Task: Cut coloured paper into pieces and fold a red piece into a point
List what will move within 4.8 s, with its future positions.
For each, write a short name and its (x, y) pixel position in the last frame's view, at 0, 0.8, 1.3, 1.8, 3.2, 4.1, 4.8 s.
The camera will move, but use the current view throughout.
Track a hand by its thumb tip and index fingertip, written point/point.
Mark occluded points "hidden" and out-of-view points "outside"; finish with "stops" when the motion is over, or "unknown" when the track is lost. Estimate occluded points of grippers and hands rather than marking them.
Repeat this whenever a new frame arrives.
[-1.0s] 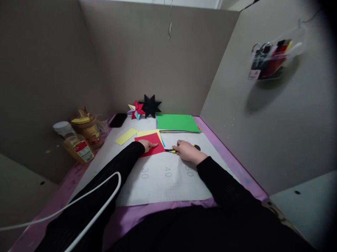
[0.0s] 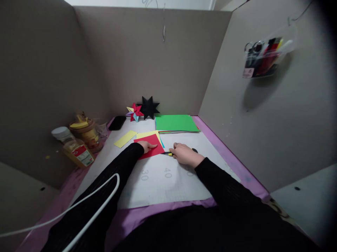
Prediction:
yellow and black utility knife: (175, 154) (169, 159) (168, 160) (165, 162) (197, 142) stops
red paper square: (150, 146) (150, 146) (149, 146) hidden (150, 146) (149, 146) (148, 137)
small red paper strip: hidden hidden hidden hidden (140, 159) (112, 132) (112, 132)
right hand: (174, 156)/(173, 153) (169, 159)/(167, 156) (169, 160)/(167, 157) (166, 161)/(163, 159) (165, 143)/(164, 136) (159, 138)/(158, 137) (158, 134)/(156, 131)

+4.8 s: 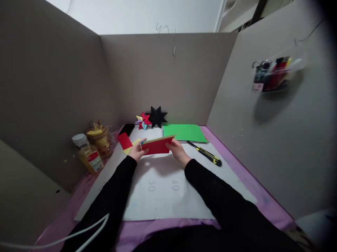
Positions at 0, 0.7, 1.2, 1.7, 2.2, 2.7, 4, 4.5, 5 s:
red paper square: (157, 146) (156, 148) (159, 147) (156, 151) (157, 150) (157, 148) (167, 149) (166, 150) (162, 144)
stack of coloured paper squares: (157, 141) (156, 148) (158, 147) (156, 145) (157, 149) (157, 148) (169, 156) (166, 161) (160, 154)
left hand: (149, 149)/(146, 140) (133, 139)/(139, 141) (134, 139)/(137, 138) (153, 152)/(151, 147) (155, 150)/(153, 147) (154, 149)/(153, 148) (162, 152)/(164, 150) (162, 153)/(163, 152) (158, 149)/(157, 147)
right hand: (167, 144)/(165, 140) (164, 154)/(161, 151) (168, 148)/(165, 145) (166, 147)/(165, 144) (167, 146)/(166, 144) (167, 147)/(165, 144) (179, 149)/(181, 139) (178, 153)/(180, 139) (174, 147)/(170, 142)

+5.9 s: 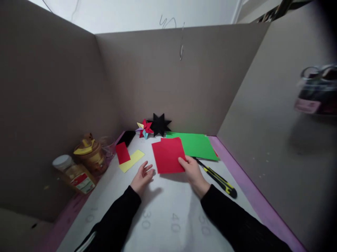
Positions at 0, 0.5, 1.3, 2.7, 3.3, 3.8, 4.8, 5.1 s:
red paper square: (169, 156) (154, 180) (156, 184) (153, 186) (156, 181) (163, 180) stops
left hand: (152, 170)/(148, 162) (145, 180)/(143, 173) (146, 181)/(146, 174) (147, 178)/(148, 172) (147, 179)/(148, 173) (146, 177)/(151, 169) (152, 179)/(148, 179) (151, 179)/(144, 179)
right hand: (179, 158)/(177, 160) (174, 185)/(176, 183) (171, 194)/(165, 189) (169, 190)/(165, 186) (175, 188)/(172, 188) (178, 181)/(182, 187) (180, 180)/(186, 186) (180, 181)/(185, 186)

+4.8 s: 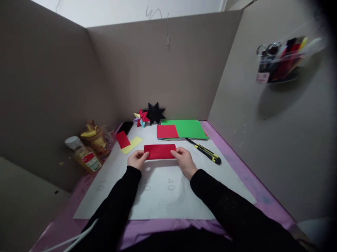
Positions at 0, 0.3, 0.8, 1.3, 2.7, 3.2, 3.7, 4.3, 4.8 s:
red paper square: (160, 152) (160, 153) (161, 153) (159, 152) (159, 161) (161, 151) (165, 153) (168, 155) (168, 155)
left hand: (148, 152)/(146, 154) (148, 152)/(143, 154) (148, 153)/(145, 151) (147, 152)/(144, 152) (153, 158)/(153, 159) (157, 145)/(157, 147) (160, 150)/(160, 151) (163, 153)/(160, 153) (163, 153)/(164, 151)
right hand: (172, 151)/(177, 156) (172, 151)/(177, 156) (173, 151)/(177, 155) (174, 150)/(176, 153) (170, 156)/(170, 156) (174, 142)/(176, 140) (176, 146)/(178, 148) stops

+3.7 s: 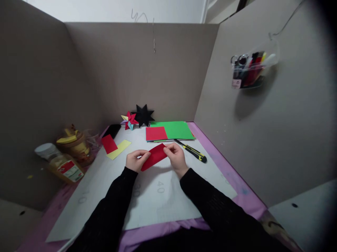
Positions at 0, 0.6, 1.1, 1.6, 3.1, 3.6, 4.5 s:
left hand: (149, 153)/(149, 154) (152, 156)/(149, 156) (152, 156)/(153, 154) (153, 157)/(154, 157) (153, 158)/(154, 158) (151, 157)/(154, 153) (153, 159)/(153, 159)

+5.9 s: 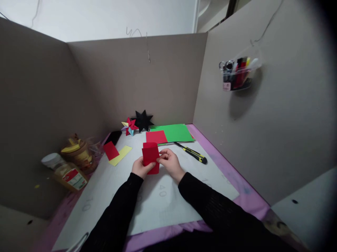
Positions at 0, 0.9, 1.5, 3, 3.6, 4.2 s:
red paper square: (151, 157) (149, 157) (151, 166) stops
left hand: (156, 162)/(153, 157) (154, 161)/(151, 157) (150, 157)/(146, 154) (150, 158)/(145, 154) (149, 160)/(149, 160) (149, 161)/(150, 158)
right hand: (157, 159)/(161, 154) (158, 155)/(158, 157) (157, 160)/(159, 163) (156, 160)/(157, 164) (159, 160)/(160, 152) (159, 159)/(161, 158)

